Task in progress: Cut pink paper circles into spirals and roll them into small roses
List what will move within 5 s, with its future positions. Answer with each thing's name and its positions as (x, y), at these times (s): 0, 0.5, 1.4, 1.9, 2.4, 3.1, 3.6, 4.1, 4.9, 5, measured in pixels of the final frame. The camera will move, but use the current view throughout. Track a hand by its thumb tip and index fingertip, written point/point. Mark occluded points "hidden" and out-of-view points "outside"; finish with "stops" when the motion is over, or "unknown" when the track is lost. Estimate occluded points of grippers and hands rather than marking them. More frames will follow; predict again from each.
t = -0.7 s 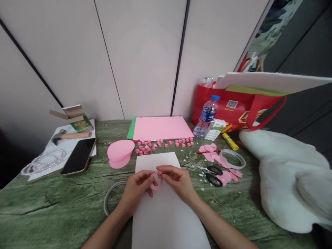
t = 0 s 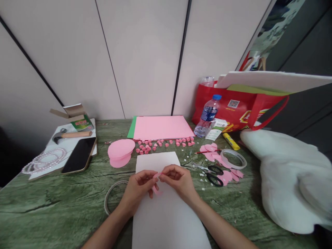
left hand: (159, 178)/(160, 177) (158, 177)/(160, 174) (161, 181)/(162, 178) (161, 182)/(160, 179) (161, 184)/(160, 178) (159, 179)/(160, 179) (159, 178)/(159, 183) (153, 174)/(153, 176) (166, 189)/(161, 180) (166, 189)/(161, 182)
right hand: (161, 178)/(164, 175) (162, 175)/(160, 170) (161, 180)/(161, 175) (162, 175)/(160, 174) (161, 178)/(163, 177) (161, 179)/(161, 177) (157, 185)/(159, 178) (158, 180)/(159, 173) (161, 178)/(165, 167) (160, 179)/(164, 168)

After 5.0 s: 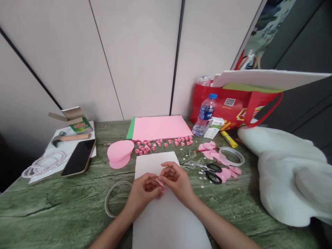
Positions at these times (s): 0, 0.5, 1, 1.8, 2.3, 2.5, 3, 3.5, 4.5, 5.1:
pink paper spiral rose: (160, 182) (157, 178) (156, 178) (157, 177) (152, 173) (156, 177) (155, 177) (156, 177) stops
left hand: (165, 187)/(160, 180) (157, 179)/(154, 176) (158, 179)/(154, 174) (157, 178)/(156, 177) (150, 172)/(151, 176) (154, 176)/(156, 179) (155, 177)/(154, 175) (156, 179)/(157, 177) stops
right hand: (159, 178)/(163, 167) (159, 179)/(155, 171) (159, 179)/(155, 175) (161, 175)/(157, 172) (154, 184)/(150, 181) (153, 187)/(149, 188) (156, 180)/(155, 183) (159, 176)/(156, 180) (157, 180)/(155, 181) (157, 178)/(156, 182)

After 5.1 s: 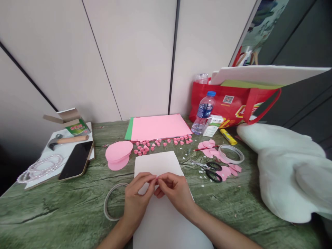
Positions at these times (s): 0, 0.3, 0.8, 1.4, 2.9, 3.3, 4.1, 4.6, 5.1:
pink paper spiral rose: (157, 178) (158, 180) (157, 181) (156, 180) (125, 162) (130, 163) (135, 165) (135, 169) (136, 171)
thin white tape roll: (118, 202) (118, 202) (118, 202) (118, 202) (115, 205) (132, 181) (141, 180) (137, 178) (136, 179)
left hand: (155, 182)/(159, 179) (156, 184)/(160, 180) (155, 183)/(158, 177) (158, 182)/(158, 180) (128, 163)/(128, 158) (131, 165)/(132, 159) (136, 169)/(136, 163) (135, 174)/(136, 167) (135, 177)/(136, 170)
right hand: (157, 180)/(156, 184) (157, 182)/(159, 188) (157, 184)/(160, 191) (158, 184)/(161, 191) (126, 211)/(126, 211) (145, 175)/(138, 177) (155, 179)/(149, 168) (145, 186)/(147, 177) (143, 189)/(144, 183)

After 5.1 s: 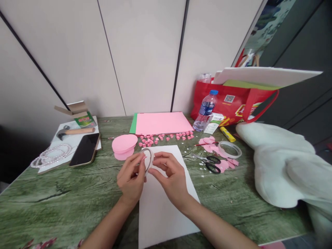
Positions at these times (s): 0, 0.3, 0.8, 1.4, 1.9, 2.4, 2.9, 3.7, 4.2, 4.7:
thin white tape roll: (145, 161) (147, 162) (151, 161) (153, 165) (154, 166) (153, 166) (150, 164) (151, 165) (150, 174) (151, 173)
right hand: (151, 171)/(152, 165) (151, 167)/(157, 157) (154, 165)/(159, 156) (162, 156)/(160, 153) (163, 155)/(162, 156) (163, 158)/(163, 156) (152, 175)/(156, 168) (151, 175)/(158, 171) (165, 172)/(163, 161) (211, 171)/(204, 164)

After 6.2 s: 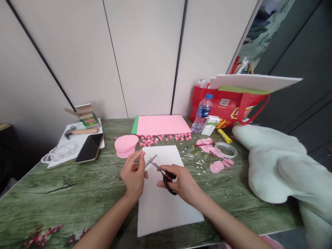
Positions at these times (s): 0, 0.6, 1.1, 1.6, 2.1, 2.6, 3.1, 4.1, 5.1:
pink paper spiral rose: (143, 153) (146, 153) (150, 152) (149, 157) (154, 157) (157, 159) (158, 159) (160, 159) (161, 161)
thin white tape roll: (149, 163) (151, 163) (147, 163) (144, 165) (142, 166) stops
black-handled scissors: (164, 174) (168, 175) (193, 164) (190, 162) (186, 161) (191, 157) stops
left hand: (143, 156)/(143, 152) (146, 157)/(147, 153) (148, 159)/(151, 153) (148, 160)/(152, 157) (154, 157)/(155, 154) (157, 160)/(159, 156) (158, 160)/(158, 156) (158, 160)/(159, 157) (159, 162)/(163, 161)
right hand: (157, 185)/(158, 176) (161, 187)/(162, 179) (202, 167)/(190, 159) unknown

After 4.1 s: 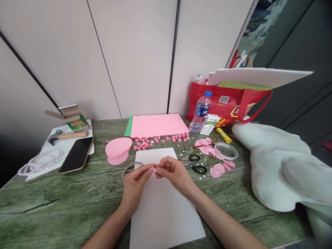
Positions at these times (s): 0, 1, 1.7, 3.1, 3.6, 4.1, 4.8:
pink paper spiral rose: (154, 169) (156, 171) (151, 168) (154, 170) (156, 171) (157, 187) (154, 173)
left hand: (152, 170)/(154, 165) (154, 173)/(158, 171) (151, 168)/(151, 164) (153, 170)/(155, 167) (156, 174)/(158, 171) (158, 189)/(163, 197) (155, 171)/(159, 174)
right hand: (156, 169)/(160, 169) (156, 170)/(154, 175) (177, 154)/(175, 152) (158, 174)/(155, 176) (159, 173)/(157, 173) (156, 190)/(158, 187) (157, 175)/(155, 175)

